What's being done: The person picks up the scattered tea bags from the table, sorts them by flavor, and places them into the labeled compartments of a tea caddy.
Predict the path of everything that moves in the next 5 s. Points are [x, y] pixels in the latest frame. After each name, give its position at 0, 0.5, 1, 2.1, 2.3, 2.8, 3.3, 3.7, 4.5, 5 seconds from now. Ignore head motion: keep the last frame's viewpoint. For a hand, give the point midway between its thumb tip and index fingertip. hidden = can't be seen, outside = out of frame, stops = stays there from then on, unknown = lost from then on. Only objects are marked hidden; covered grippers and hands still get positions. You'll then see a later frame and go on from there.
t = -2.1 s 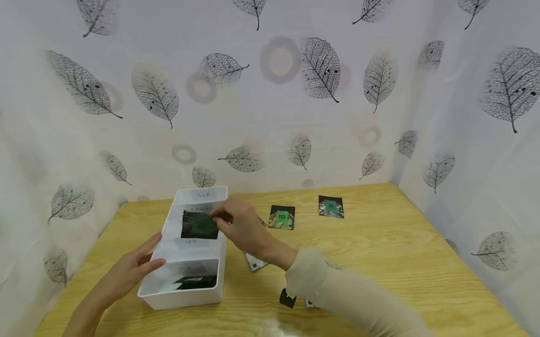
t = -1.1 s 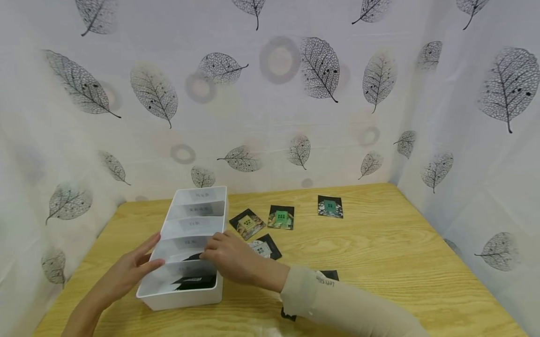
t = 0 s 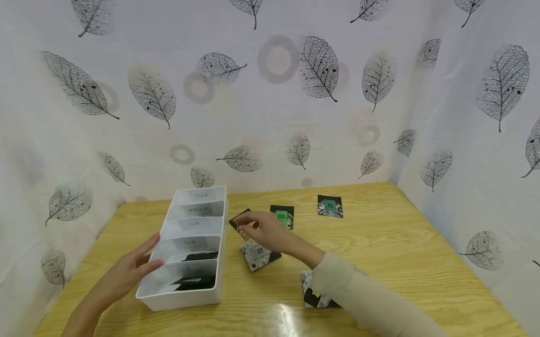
black tea bag with bright green label: [283, 216] [283, 216] [280, 217] [282, 220] [282, 221] [283, 221] [285, 222] [284, 224] [291, 224] [278, 212]
right hand: [237, 225] [275, 207] [282, 209] [285, 224] [285, 219] [282, 225] [286, 223] [282, 219] [294, 214] [285, 201]

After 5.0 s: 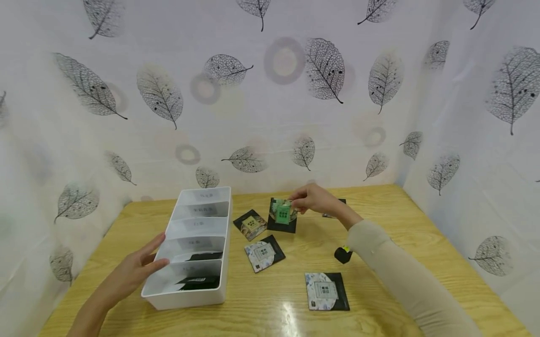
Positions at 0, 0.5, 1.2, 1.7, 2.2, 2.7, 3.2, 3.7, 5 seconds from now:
black tea bag with bright green label: [283, 213] [261, 204] [210, 185] [212, 200] hidden hidden hidden hidden hidden
black tea bag with teal label: [337, 206] [337, 206] [337, 206] [337, 206] [337, 206] [337, 206] [337, 206] [337, 206] [326, 211]
right hand: [290, 202] [269, 192] [219, 181] [220, 198] [222, 202] [248, 192] [293, 187] [327, 195] [325, 207]

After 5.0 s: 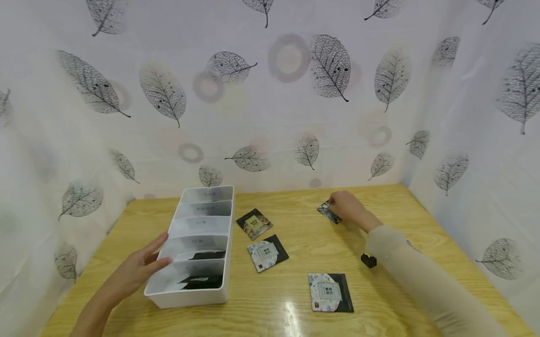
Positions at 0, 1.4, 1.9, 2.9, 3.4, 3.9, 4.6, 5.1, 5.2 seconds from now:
black tea bag with teal label: [331, 212] [339, 227] [320, 213] [260, 209] [220, 191] [206, 214] stops
right hand: [329, 207] [336, 212] [327, 202] [269, 197] [230, 187] [213, 210] [232, 201] [269, 221] [275, 228]

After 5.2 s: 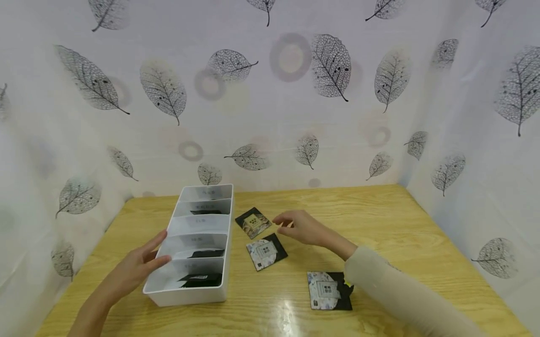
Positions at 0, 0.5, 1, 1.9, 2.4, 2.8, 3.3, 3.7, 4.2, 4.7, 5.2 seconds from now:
white and black floral tea bag: [329, 291] [329, 291] [329, 295] [325, 287] [326, 283] [323, 274] [320, 256] [316, 252] [275, 227] [222, 211] [203, 228]
right hand: [274, 227] [306, 257] [317, 293] [318, 278] [324, 276] [323, 259] [325, 243] [322, 238] [284, 214] [231, 204] [211, 225]

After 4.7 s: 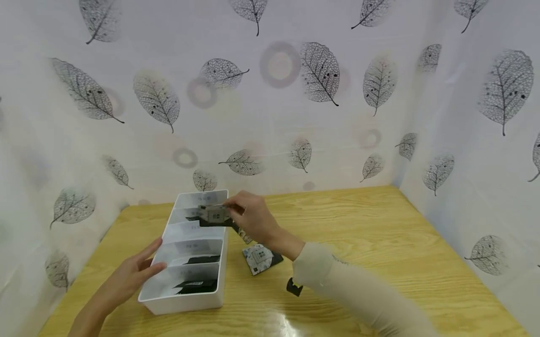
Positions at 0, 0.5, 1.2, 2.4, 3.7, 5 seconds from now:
white and black floral tea bag: [215, 215] [197, 233] [202, 237] [207, 236] stops
white and black floral tea bag: [262, 257] [262, 257] [262, 257] [260, 257] [264, 262] [267, 243]
right hand: [225, 208] [205, 229] [211, 236] [260, 253] [259, 257] [274, 231]

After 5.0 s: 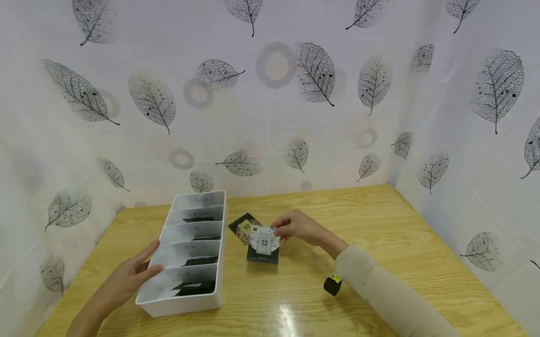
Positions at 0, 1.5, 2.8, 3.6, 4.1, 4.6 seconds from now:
white and black floral tea bag: [264, 243] [189, 235] [197, 237] stops
right hand: [272, 231] [197, 233] [242, 219] [245, 231] [252, 229] [255, 231]

